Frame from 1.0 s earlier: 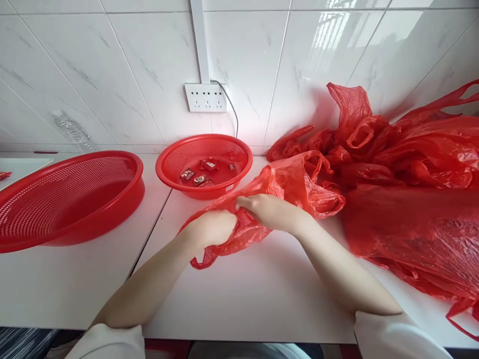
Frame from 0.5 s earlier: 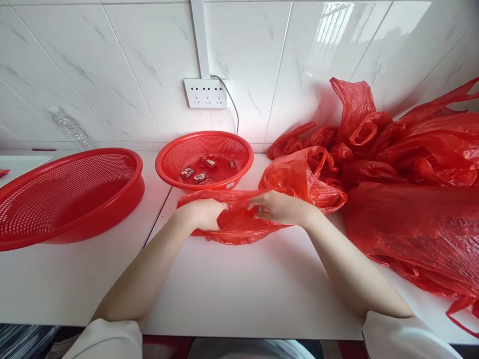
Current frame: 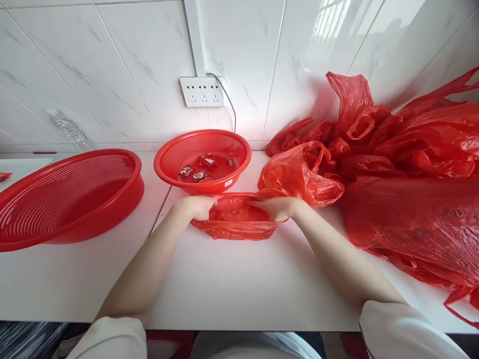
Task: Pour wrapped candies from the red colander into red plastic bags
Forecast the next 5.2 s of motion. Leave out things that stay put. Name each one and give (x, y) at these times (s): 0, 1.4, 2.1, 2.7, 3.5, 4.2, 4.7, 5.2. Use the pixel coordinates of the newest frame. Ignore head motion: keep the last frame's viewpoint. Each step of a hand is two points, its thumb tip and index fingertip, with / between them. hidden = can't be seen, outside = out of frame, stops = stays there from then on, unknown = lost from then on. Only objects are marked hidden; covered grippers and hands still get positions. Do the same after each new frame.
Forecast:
small red colander: (202, 161) (204, 142) (219, 147) (199, 138) (224, 147) (214, 140) (214, 139) (224, 140)
red plastic bag: (237, 217) (245, 223) stops
candy with white label: hidden (226, 175) (242, 180) (254, 188) (257, 217) stops
red and gold candy: hidden (236, 157) hidden hidden (234, 191) (241, 189) (237, 218) (237, 218)
left hand: (207, 226)/(218, 211) (201, 197)/(203, 191) (215, 204)/(215, 193) (205, 198)/(203, 185) (214, 205)/(215, 196) (210, 201)/(209, 189) (210, 201)/(209, 190) (211, 203)/(213, 197)
right hand: (269, 221)/(247, 207) (246, 177)/(243, 178) (237, 184)/(236, 180) (248, 186)/(244, 183) (237, 198)/(233, 197) (244, 189)/(240, 187) (248, 185)/(247, 190) (252, 183)/(246, 187)

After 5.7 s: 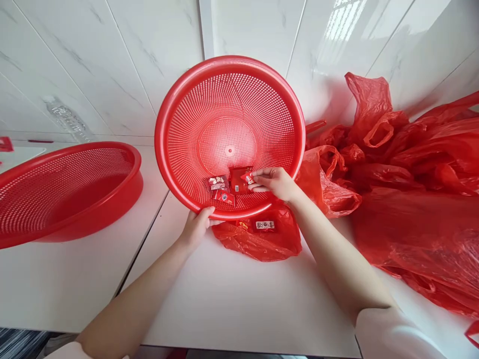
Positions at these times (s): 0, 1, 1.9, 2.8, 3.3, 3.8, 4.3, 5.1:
small red colander: (230, 140) (227, 141) (221, 142) (241, 147) (219, 134) (213, 133) (221, 135) (216, 135)
red candy with blue logo: (224, 197) (233, 202) (252, 190) (267, 226) (267, 226) (267, 226) hidden hidden
pink and white candy: (218, 182) (218, 182) (218, 182) (229, 200) (242, 183) (255, 185) (267, 223) (267, 223)
pink and white candy: hidden hidden hidden hidden (219, 193) (219, 193) (219, 193) (249, 189)
left hand: (215, 205)/(217, 195) (216, 204)/(216, 191) (212, 201)/(212, 188) (225, 211)/(226, 195) (213, 202)/(211, 187) (210, 200)/(209, 186) (215, 203)/(214, 189) (211, 202)/(212, 195)
right hand: (253, 179)/(250, 177) (236, 207)/(224, 194) (247, 187)/(245, 177) (232, 206)/(221, 193) (244, 185)/(238, 181) (251, 185)/(246, 184) (252, 192)/(245, 192) (251, 180)/(243, 183)

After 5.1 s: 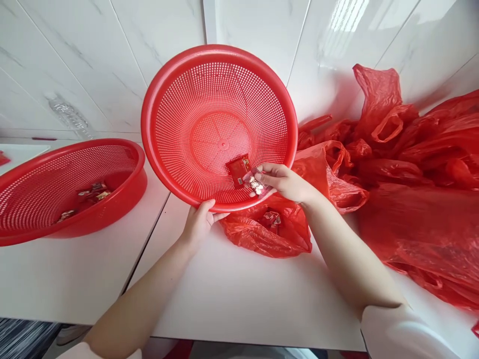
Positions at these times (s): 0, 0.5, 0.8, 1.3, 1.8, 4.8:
small red colander: (220, 131) (224, 133) (242, 133) (229, 145) (216, 114) (206, 158)
large red colander: (68, 189) (68, 189) (68, 189) (68, 189) (68, 189) (46, 205)
pink and white candy: (254, 184) (265, 221) hidden hidden hidden hidden
large red candy packet: (239, 170) (239, 170) (251, 173) (293, 165) (268, 202) hidden
left hand: (216, 199)/(216, 192) (221, 203)/(221, 196) (223, 208)/(225, 203) (198, 194)/(199, 192) (183, 189)/(186, 188) (202, 197)/(180, 180)
right hand: (256, 176)/(248, 179) (260, 175)/(264, 175) (252, 179)/(257, 173) (293, 159)/(286, 160) (261, 195)/(262, 196) (121, 226)/(125, 190)

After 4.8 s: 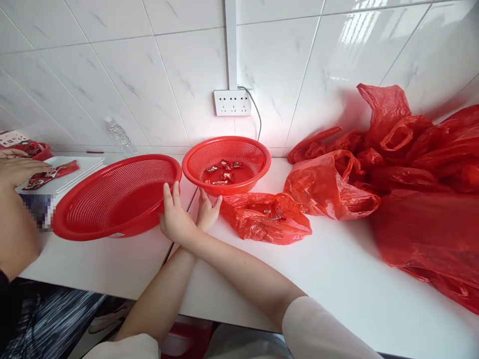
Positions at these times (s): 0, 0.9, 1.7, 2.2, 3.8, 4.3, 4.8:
small red colander: (226, 165) (226, 152) stops
large red colander: (117, 196) (127, 174) stops
red plastic bag: (266, 217) (266, 217) (279, 173) (281, 168) (265, 162) (282, 157) (293, 158)
left hand: (222, 198)/(204, 183) (226, 215)/(235, 205) (221, 159)/(229, 153) (238, 160)/(229, 136) (263, 154)/(276, 169) (279, 179)/(276, 190) (273, 165)/(278, 173)
right hand: (161, 217)/(165, 189) (300, 209)/(294, 204) (327, 153)/(328, 143) (324, 156)/(317, 152) (300, 176)/(302, 175) (283, 158)/(265, 158) (286, 170)/(269, 165)

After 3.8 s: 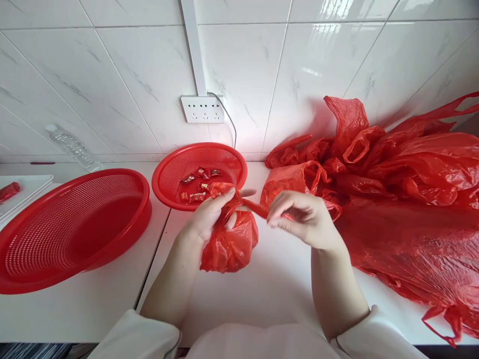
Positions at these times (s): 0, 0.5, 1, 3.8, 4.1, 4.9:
red plastic bag: (228, 235) (248, 224) (259, 228) outside stops
red plastic bag: hidden hidden hidden (368, 182) (368, 182) (331, 150)
left hand: (236, 189)/(249, 203) (252, 216)/(250, 227) (245, 203)/(251, 210) (205, 223)/(209, 222) (207, 223)/(211, 223) (220, 228)/(220, 231)
right hand: (270, 221)/(271, 222) (255, 194)/(239, 190) (259, 201)/(244, 195) outside (383, 160)/(377, 160) (369, 111)/(351, 114)

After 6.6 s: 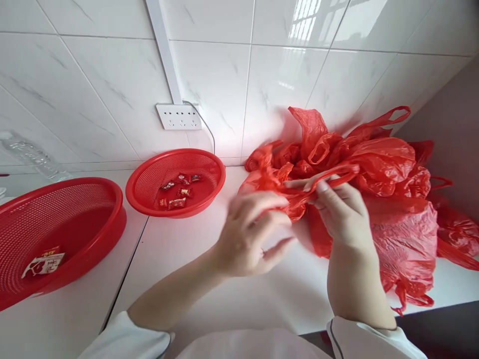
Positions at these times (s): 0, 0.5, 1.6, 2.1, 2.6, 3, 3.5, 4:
red plastic bag: (288, 194) (236, 230) (201, 249) (217, 250) (221, 242) (215, 246) (206, 248) (206, 240)
left hand: (286, 239)/(288, 222) (205, 231)/(193, 238) (164, 246)/(151, 243) (212, 258)/(217, 262) (202, 237)/(203, 241) (204, 268)/(213, 229) (205, 245)/(206, 242) (159, 209)/(167, 216)
right hand: (318, 184)/(308, 191) (273, 201)/(271, 208) unknown

